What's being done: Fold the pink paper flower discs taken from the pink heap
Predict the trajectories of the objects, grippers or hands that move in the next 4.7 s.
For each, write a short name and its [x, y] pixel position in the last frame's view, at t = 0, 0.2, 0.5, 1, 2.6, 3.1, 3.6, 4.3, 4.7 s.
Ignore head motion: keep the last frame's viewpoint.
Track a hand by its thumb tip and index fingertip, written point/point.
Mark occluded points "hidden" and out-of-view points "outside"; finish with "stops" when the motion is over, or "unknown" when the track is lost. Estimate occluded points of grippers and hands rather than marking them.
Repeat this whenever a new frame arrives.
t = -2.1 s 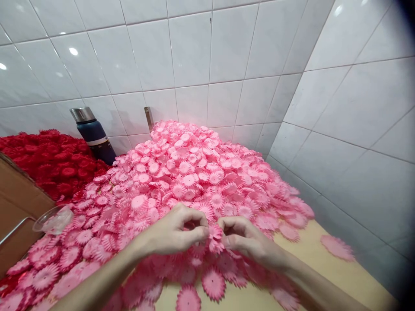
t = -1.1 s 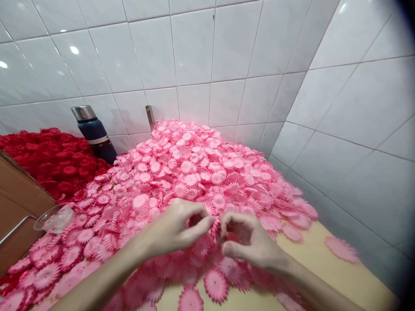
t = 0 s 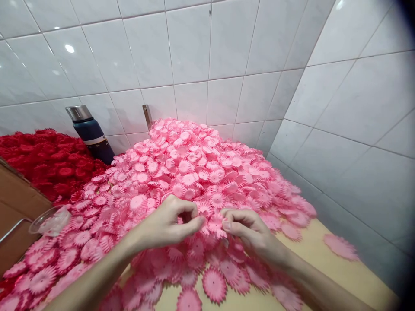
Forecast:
left hand: [205, 221]/[186, 231] [210, 222]/[195, 233] [165, 181]/[165, 187] [92, 181]/[89, 177] unknown
right hand: [220, 222]/[234, 242] [222, 220]/[233, 238] [227, 216]/[228, 233] [226, 220]/[227, 234] [223, 218]/[227, 232] [223, 219]/[227, 233] [225, 215]/[227, 229] [227, 209]/[229, 226] [228, 209]/[230, 226]

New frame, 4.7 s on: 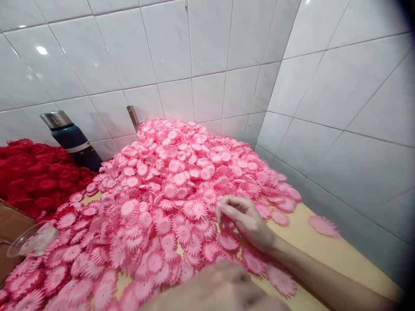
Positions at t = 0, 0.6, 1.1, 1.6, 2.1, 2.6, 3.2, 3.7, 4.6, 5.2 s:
left hand: outside [215, 217]/[217, 206] [210, 215]/[208, 204] [212, 213]/[210, 200] [206, 215]/[204, 203] [211, 213]/[209, 204] [209, 211]/[210, 205] [211, 213]/[213, 210] [213, 219]/[210, 208] [215, 216]/[204, 221]
right hand: [219, 204]/[222, 221] [214, 212]/[213, 211] [214, 215]/[214, 215] [215, 214]/[214, 215] [211, 221]/[213, 224] [213, 219]/[213, 219] [214, 215]/[212, 218] [215, 216]/[214, 219] [213, 214]/[212, 220] [208, 222]/[208, 226]

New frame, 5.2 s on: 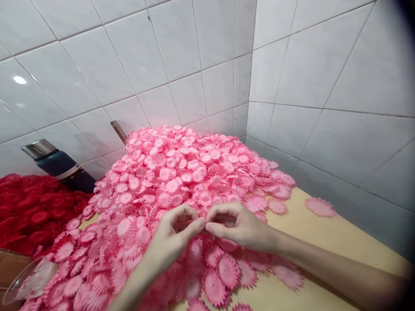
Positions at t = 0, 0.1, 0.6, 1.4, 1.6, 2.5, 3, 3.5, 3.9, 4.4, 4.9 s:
pink paper flower disc: [203, 221] [202, 222] [198, 221] [198, 217] [203, 220] [201, 220] [200, 208] [199, 213] [224, 184] [211, 203] [207, 216]
left hand: [211, 222]/[201, 228] [206, 219]/[195, 229] [200, 215]/[190, 222] [199, 212]/[191, 223] [206, 214]/[201, 225] [213, 231]/[204, 225] [201, 216]/[192, 226] [207, 220]/[200, 230] [162, 202]/[153, 215] outside/[213, 291] [211, 222]/[202, 218]
right hand: [205, 228]/[206, 233] [206, 228]/[207, 233] [206, 225]/[202, 229] [205, 220]/[205, 228] [202, 238]/[211, 229] [208, 221]/[203, 216] [212, 215]/[205, 202] [206, 217]/[207, 225] [220, 187]/[224, 195] [209, 208]/[216, 200] [208, 214]/[203, 212]

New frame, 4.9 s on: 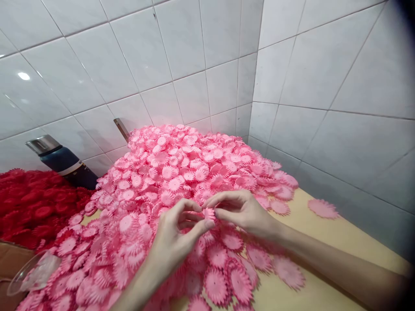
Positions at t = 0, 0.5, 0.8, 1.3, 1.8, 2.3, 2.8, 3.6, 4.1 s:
pink paper flower disc: [209, 214] [205, 215] [207, 219] [210, 221] [216, 208] [204, 219] [206, 219] [205, 214] [204, 214]
left hand: [213, 220]/[204, 216] [212, 228]/[208, 205] [214, 231]/[213, 208] [215, 231]/[216, 212] [185, 201]/[174, 184] [209, 231]/[207, 208] [209, 228]/[204, 212] [207, 221]/[198, 216] [214, 232]/[208, 209]
right hand: [210, 212]/[205, 210] [212, 215]/[212, 208] [212, 220]/[211, 211] [213, 221]/[217, 211] [218, 206]/[217, 199] [212, 221]/[211, 219] [212, 221]/[213, 223] [212, 219]/[212, 222] [210, 225]/[207, 226]

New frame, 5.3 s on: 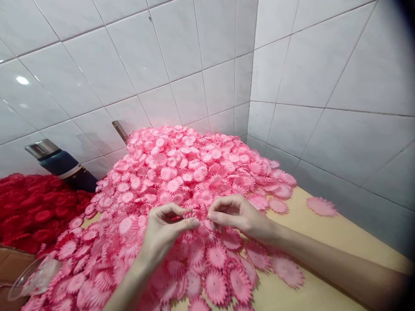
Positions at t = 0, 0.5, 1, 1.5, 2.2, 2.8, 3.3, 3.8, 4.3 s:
pink paper flower disc: [204, 219] [203, 221] [201, 213] [198, 208] [196, 210] [200, 211] [202, 218] [202, 218] [205, 222]
left hand: [201, 222]/[190, 220] [201, 211]/[199, 219] [209, 228]/[200, 199] [197, 213]/[200, 204] [199, 216]/[202, 205] [201, 214]/[200, 202] [205, 216]/[202, 212] [208, 220]/[204, 216] [215, 236]/[214, 215]
right hand: [209, 223]/[209, 225] [209, 236]/[204, 219] [205, 222]/[206, 227] [209, 212]/[207, 219] [210, 215]/[208, 222] [208, 230]/[206, 225] [206, 232]/[205, 229] [206, 234]/[206, 234] [206, 223]/[208, 231]

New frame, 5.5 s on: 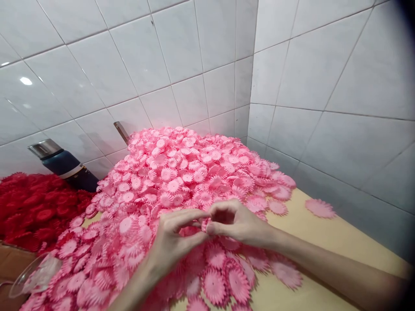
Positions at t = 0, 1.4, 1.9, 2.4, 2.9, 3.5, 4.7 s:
pink paper flower disc: hidden hidden [170, 224] [166, 229] [171, 227] [170, 237] [174, 228]
left hand: [210, 233]/[210, 216] [186, 237]/[178, 218] [171, 230]/[164, 209] [174, 232]/[169, 218] [169, 231]/[163, 219] [181, 246]/[172, 224] [178, 240]/[173, 224]
right hand: [206, 232]/[206, 229] [206, 210]/[205, 206] [186, 194]/[187, 218] [167, 240]/[169, 233] [176, 218]/[175, 216] [169, 241]/[179, 244] [188, 228]/[190, 233]

